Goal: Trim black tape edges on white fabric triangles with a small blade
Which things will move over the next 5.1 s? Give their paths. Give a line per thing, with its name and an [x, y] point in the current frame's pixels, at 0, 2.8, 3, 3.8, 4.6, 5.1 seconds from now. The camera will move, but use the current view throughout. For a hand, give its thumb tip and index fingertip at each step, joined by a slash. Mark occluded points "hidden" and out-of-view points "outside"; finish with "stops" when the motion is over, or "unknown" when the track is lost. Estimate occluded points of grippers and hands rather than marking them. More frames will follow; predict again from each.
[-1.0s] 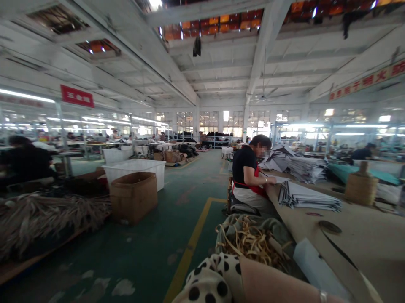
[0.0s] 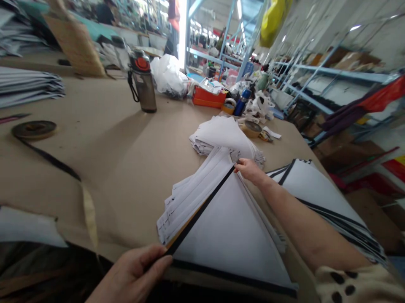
small metal blade: [235, 163] [243, 161] [193, 194] [171, 232] [221, 204] [255, 199]
long black tape strip: [201, 210] [153, 252] [134, 268] [160, 244] [161, 231] [182, 222]
white fabric triangle: [228, 234] [228, 234] [228, 234] [228, 234] [228, 234] [226, 224]
right hand: [235, 167]/[236, 169] [234, 164]/[239, 166] [195, 202]/[197, 202] [178, 240]/[180, 248] [222, 216]/[221, 219] [251, 209]/[253, 210]

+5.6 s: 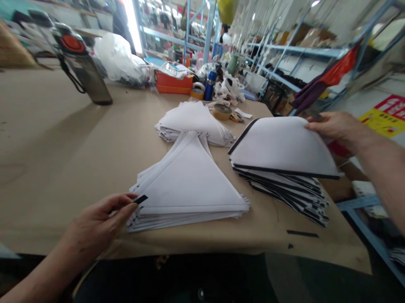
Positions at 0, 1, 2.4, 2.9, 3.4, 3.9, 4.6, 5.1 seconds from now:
small metal blade: [222, 182] [222, 206] [249, 197] [227, 193] [224, 193] [226, 194] [227, 195] [197, 205]
long black tape strip: [140, 200] [204, 221] [219, 208] [204, 208] [170, 211] [149, 214] [141, 215] [119, 216]
white fabric triangle: [283, 147] [270, 154] stops
left hand: [137, 205]/[134, 211] [191, 225]/[183, 233] [194, 208]/[189, 215] [179, 208]/[176, 213] [97, 216]/[93, 224] [21, 217]/[12, 230] outside outside
right hand: [303, 125]/[308, 125] [220, 217]/[223, 221] [244, 206]/[241, 205] [229, 208]/[224, 201] [225, 208]/[223, 198] [225, 209]/[226, 197] [226, 210]/[228, 197] [197, 213]/[194, 209]

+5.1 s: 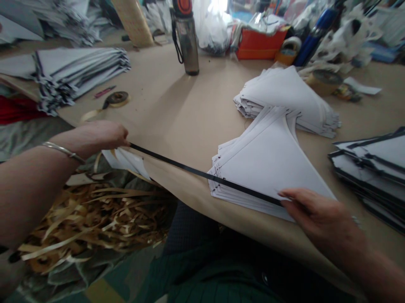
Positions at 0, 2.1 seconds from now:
small metal blade: [283, 195] [280, 161]
long black tape strip: [206, 175] [224, 201]
left hand: [129, 142]/[119, 144] [220, 210]/[211, 214]
right hand: [283, 204]/[275, 197] [286, 172]/[278, 171]

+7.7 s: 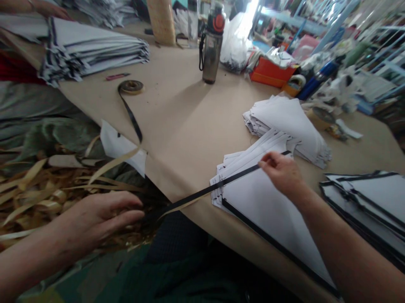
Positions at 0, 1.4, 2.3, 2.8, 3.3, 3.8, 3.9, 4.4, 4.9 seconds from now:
small metal blade: hidden [226, 183] [303, 188] [300, 189] [297, 190] [293, 192] [291, 193] [402, 253] [347, 248]
long black tape strip: [202, 193] [219, 185] [234, 190] [233, 188] [241, 181] [279, 207] [278, 207] [314, 231] [297, 229]
white fabric triangle: [275, 206] [275, 206] [259, 200] [259, 194] outside [390, 201] stops
left hand: [143, 213]/[142, 211] [217, 186]/[210, 194] [231, 192]/[226, 196] [230, 192]/[225, 195] [241, 188]/[234, 189] [278, 210]/[265, 218] [278, 211]/[266, 218] [273, 223]/[253, 224] [268, 214]/[249, 214]
right hand: [261, 162]/[263, 165] [230, 191]/[233, 197] [298, 191]/[296, 190] [307, 189]/[303, 190] outside [287, 205]/[277, 200] [283, 205]/[279, 205] [376, 252]/[375, 253] [342, 255]/[337, 258]

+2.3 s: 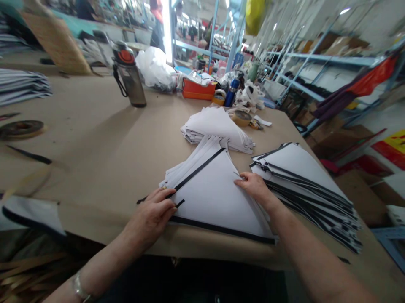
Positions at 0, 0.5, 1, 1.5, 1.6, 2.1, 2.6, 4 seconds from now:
small metal blade: [240, 177] [235, 179] [228, 181] [218, 185] [217, 186] [290, 197] [274, 209] [248, 205]
long black tape strip: [179, 204] [178, 202] [178, 193] [209, 202] [209, 203] [243, 209] [239, 212] [216, 213]
white fabric triangle: [216, 200] [216, 195] [303, 154] [295, 163] stops
left hand: [175, 207]/[174, 212] [173, 207]/[172, 212] [176, 199]/[174, 203] [207, 205]/[200, 217] [207, 206]/[201, 217] [210, 218]/[198, 227] [211, 212]/[198, 219] [184, 211]/[177, 215]
right hand: [236, 181]/[237, 180] [240, 177]/[239, 178] [335, 133]/[345, 135] [214, 198]/[210, 196] [211, 199]/[212, 200] [279, 204]/[281, 205] [272, 216]/[272, 220] [249, 215]/[248, 212]

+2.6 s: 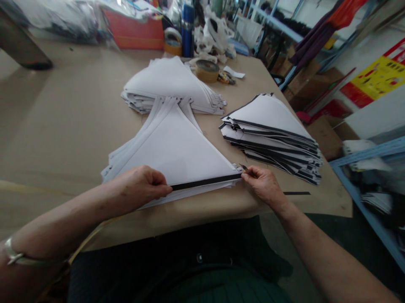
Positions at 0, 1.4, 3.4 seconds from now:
small metal blade: [244, 168] [217, 171] hidden
long black tape strip: [206, 181] [180, 188] [40, 211]
left hand: [171, 189]/[160, 200] [134, 197]/[128, 204] outside
right hand: [242, 175]/[243, 179] [219, 180]/[218, 177] [152, 197]/[137, 200]

